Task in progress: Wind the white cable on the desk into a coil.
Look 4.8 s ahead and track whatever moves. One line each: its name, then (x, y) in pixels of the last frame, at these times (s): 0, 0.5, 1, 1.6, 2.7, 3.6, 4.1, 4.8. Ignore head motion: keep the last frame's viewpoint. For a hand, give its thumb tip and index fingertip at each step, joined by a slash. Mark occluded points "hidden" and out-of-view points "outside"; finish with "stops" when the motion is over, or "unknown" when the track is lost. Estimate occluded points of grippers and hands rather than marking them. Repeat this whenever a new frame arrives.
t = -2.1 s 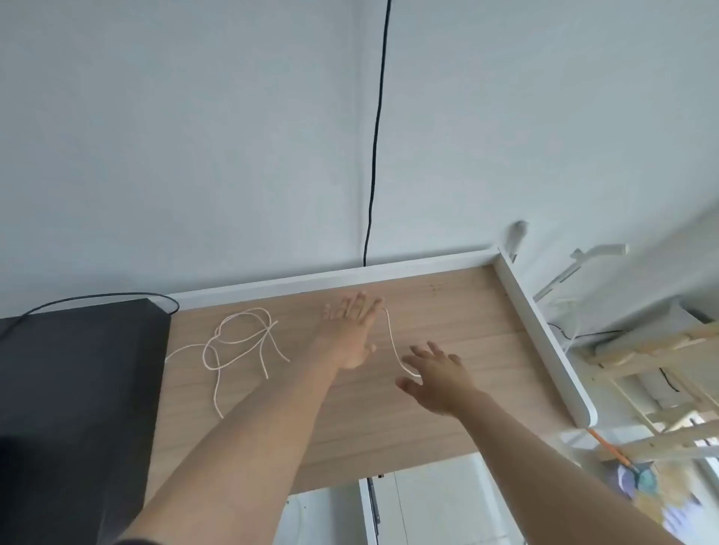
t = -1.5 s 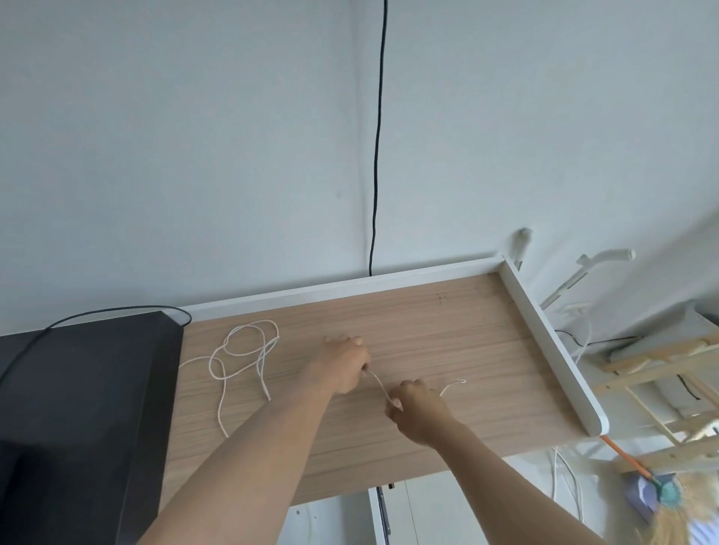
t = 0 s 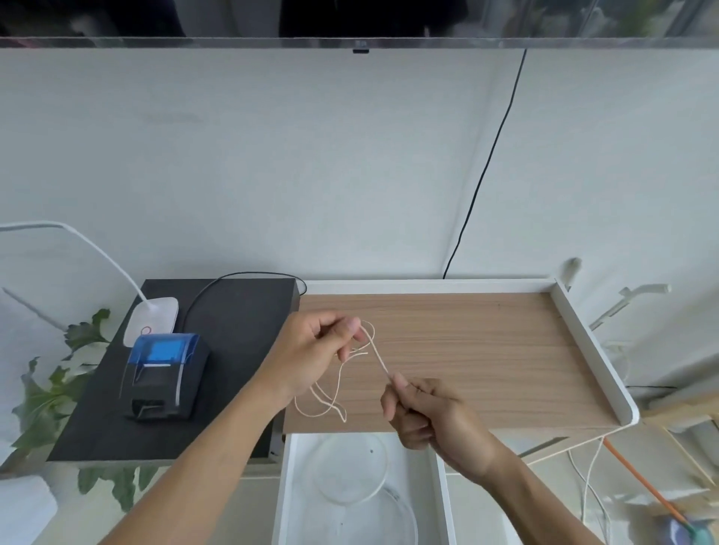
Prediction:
white cable: (351, 365) (328, 400) (346, 462) (373, 413) (383, 405) (384, 408) (422, 360) (388, 419)
left hand: (355, 320)/(362, 341) (370, 474)/(362, 501) (326, 356)/(332, 376) (353, 401)/(355, 436) (334, 338)/(342, 363) (328, 343)/(333, 365) (349, 424)/(332, 462) (324, 375)/(307, 377)
right hand: (392, 375)/(390, 414) (406, 348)/(374, 358) (376, 371)/(369, 399) (375, 381)/(348, 404) (389, 404)/(355, 431) (376, 389)/(348, 421) (434, 335)/(417, 322) (385, 411)/(390, 455)

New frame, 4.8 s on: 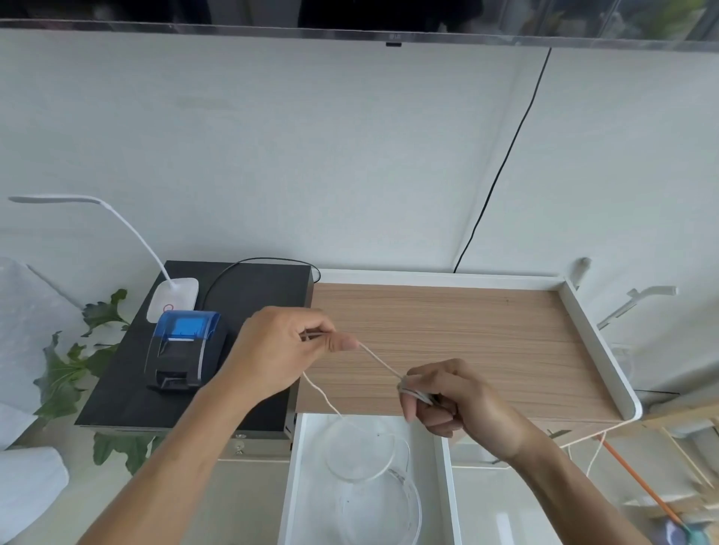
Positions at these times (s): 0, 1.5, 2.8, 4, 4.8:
white cable: (410, 388) (389, 386) (399, 382) (418, 350) (408, 392)
left hand: (356, 341)/(336, 346) (352, 388)/(351, 433) (335, 326)/(345, 350) (353, 369)/(354, 401) (362, 357)/(367, 369)
right hand: (411, 377)/(415, 415) (397, 362)/(383, 380) (405, 376)/(381, 407) (423, 327)/(382, 338) (409, 377)/(391, 418)

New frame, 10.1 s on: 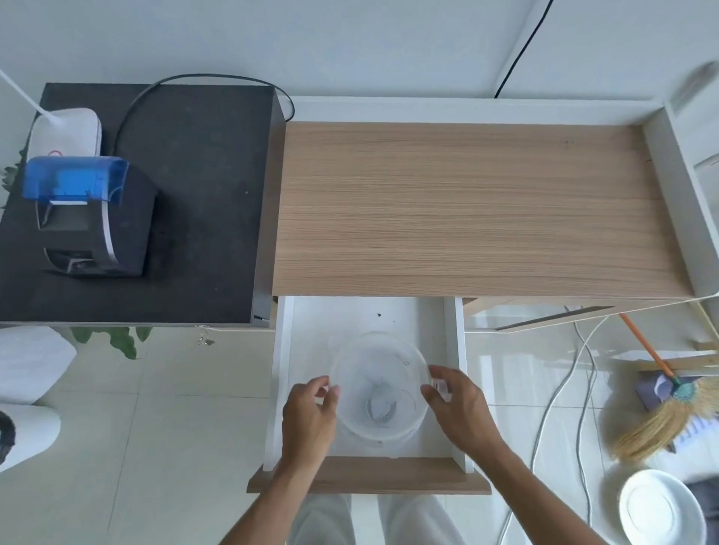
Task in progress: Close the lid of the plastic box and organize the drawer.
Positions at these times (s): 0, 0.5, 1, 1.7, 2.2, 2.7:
left hand: (334, 386)/(330, 383) (338, 395)/(334, 393) (336, 388)/(330, 407) (340, 392)/(341, 349) (339, 388)/(348, 350) (337, 382)/(332, 339)
right hand: (426, 387)/(425, 371) (423, 402)/(428, 385) (425, 398)/(425, 384) (388, 458)/(432, 371) (393, 396)/(404, 332) (393, 378)/(411, 322)

